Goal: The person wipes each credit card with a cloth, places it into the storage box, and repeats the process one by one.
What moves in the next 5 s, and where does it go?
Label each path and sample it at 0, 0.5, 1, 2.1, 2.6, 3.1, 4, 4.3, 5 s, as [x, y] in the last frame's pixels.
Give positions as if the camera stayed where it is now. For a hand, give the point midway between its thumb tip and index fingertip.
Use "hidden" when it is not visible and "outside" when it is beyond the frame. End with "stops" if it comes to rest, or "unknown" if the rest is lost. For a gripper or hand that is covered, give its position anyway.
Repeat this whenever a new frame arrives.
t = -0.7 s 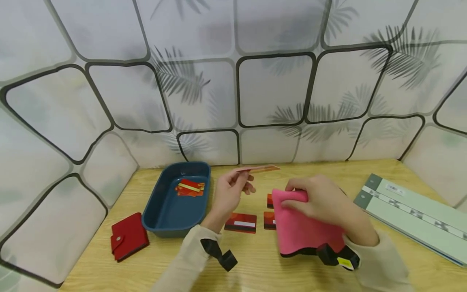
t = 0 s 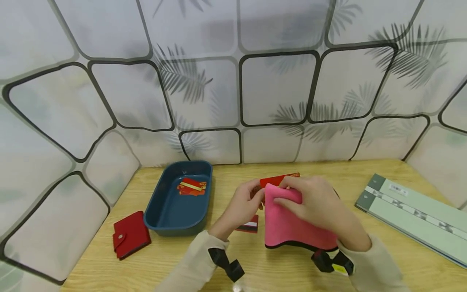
pink cloth with black edge: [298, 219] [296, 217] [296, 214] [319, 206] [321, 202] [317, 202] [306, 206] stops
red credit card with gold stripe: [279, 180] [276, 182] [276, 181] [271, 187] [266, 181] [242, 168] [183, 182] [189, 184] [193, 188]
left hand: [268, 192] [270, 187] [270, 188] [256, 185] [251, 179] [227, 172] [170, 179] [172, 184] [175, 184]
right hand: [276, 197] [278, 196] [277, 193] [301, 178] [308, 172] [304, 174] [294, 180] [294, 180] [291, 182]

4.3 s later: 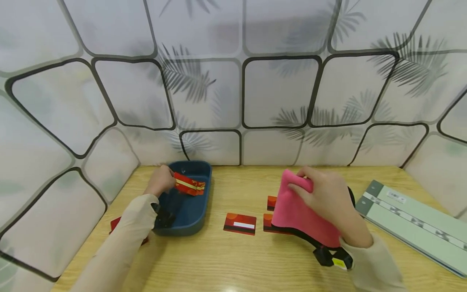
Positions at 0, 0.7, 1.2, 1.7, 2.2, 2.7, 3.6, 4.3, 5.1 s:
pink cloth with black edge: [305, 210] [303, 211] [303, 211] [304, 211] [303, 212] [301, 219] [299, 222] [296, 222] [294, 227]
red credit card with gold stripe: [239, 224] [239, 224] [239, 224] [239, 224] [239, 224] [243, 225] [241, 225] [243, 210] [249, 194]
left hand: [171, 184] [174, 183] [185, 176] [218, 192] [233, 217] [234, 222] [232, 222] [239, 209] [240, 188]
right hand: [294, 183] [291, 185] [290, 186] [292, 184] [292, 186] [286, 193] [282, 199] [281, 197] [276, 202]

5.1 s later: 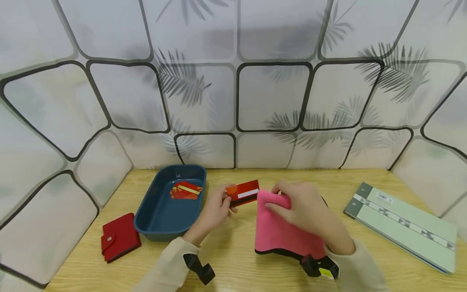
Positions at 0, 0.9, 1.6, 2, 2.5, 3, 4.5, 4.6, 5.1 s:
pink cloth with black edge: [287, 227] [287, 228] [288, 226] [295, 227] [315, 213] [308, 210] [287, 228] [279, 231] [278, 223]
red credit card with gold stripe: [243, 193] [266, 193] [264, 192] [261, 199] [263, 191] [261, 193] [255, 187] [260, 188] [256, 189]
left hand: [234, 190] [263, 198] [260, 198] [257, 197] [246, 191] [247, 185] [245, 185] [249, 188] [255, 193]
right hand: [269, 203] [270, 206] [273, 203] [281, 201] [304, 184] [301, 180] [270, 206] [265, 208] [260, 199]

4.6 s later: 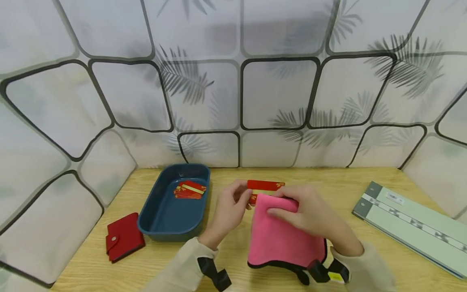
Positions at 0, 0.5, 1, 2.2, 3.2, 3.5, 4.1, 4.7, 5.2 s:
pink cloth with black edge: [285, 234] [284, 225] [284, 228] [321, 214] [303, 213] [303, 214] [310, 211] [309, 211] [326, 218]
red credit card with gold stripe: [265, 189] [260, 190] [266, 193] [263, 196] [193, 171] [179, 174] [194, 187] [190, 190] [190, 190]
left hand: [253, 188] [260, 194] [260, 197] [247, 193] [180, 171] [163, 168] [178, 180] [184, 173] [230, 187]
right hand: [270, 209] [265, 200] [269, 203] [303, 183] [294, 183] [292, 184] [299, 180] [300, 182] [308, 192]

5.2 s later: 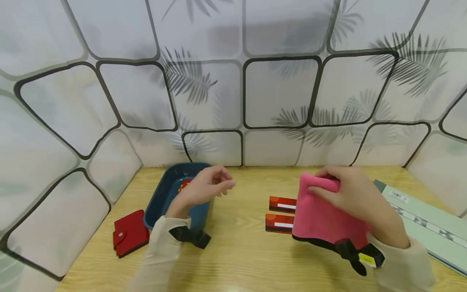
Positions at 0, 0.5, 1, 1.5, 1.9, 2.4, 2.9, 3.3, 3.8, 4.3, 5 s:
pink cloth with black edge: [327, 214] [330, 213] [327, 211] [330, 211] [331, 210] [321, 213] [309, 216] [306, 216] [303, 218] [305, 219] [326, 204]
red credit card with gold stripe: [283, 204] [283, 204] [283, 204] [284, 197] [284, 196] [274, 180] [286, 166] [287, 167] [292, 169] [277, 175] [277, 168]
left hand: [233, 184] [268, 199] [274, 202] [275, 203] [273, 204] [268, 188] [279, 179] [283, 184] [283, 184] [279, 186] [266, 180]
right hand: [309, 188] [312, 187] [311, 187] [311, 186] [314, 186] [304, 188] [291, 191] [289, 193] [293, 189] [296, 188] [326, 172]

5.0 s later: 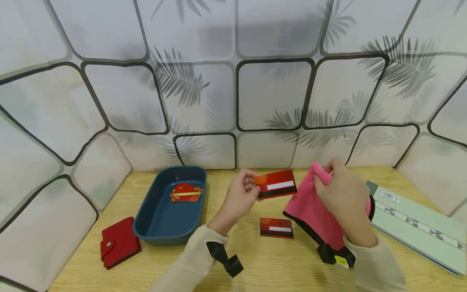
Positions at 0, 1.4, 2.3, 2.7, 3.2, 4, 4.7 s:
pink cloth with black edge: [321, 208] [313, 224] [295, 217] [290, 218] [297, 220] [320, 209] [309, 212]
red credit card with gold stripe: [276, 184] [269, 183] [270, 182] [270, 182] [271, 192] [263, 176] [169, 176]
left hand: [260, 184] [255, 174] [271, 185] [268, 187] [267, 190] [248, 172] [156, 168]
right hand: [321, 175] [297, 199] [278, 192] [279, 192] [288, 188] [313, 178] [300, 183]

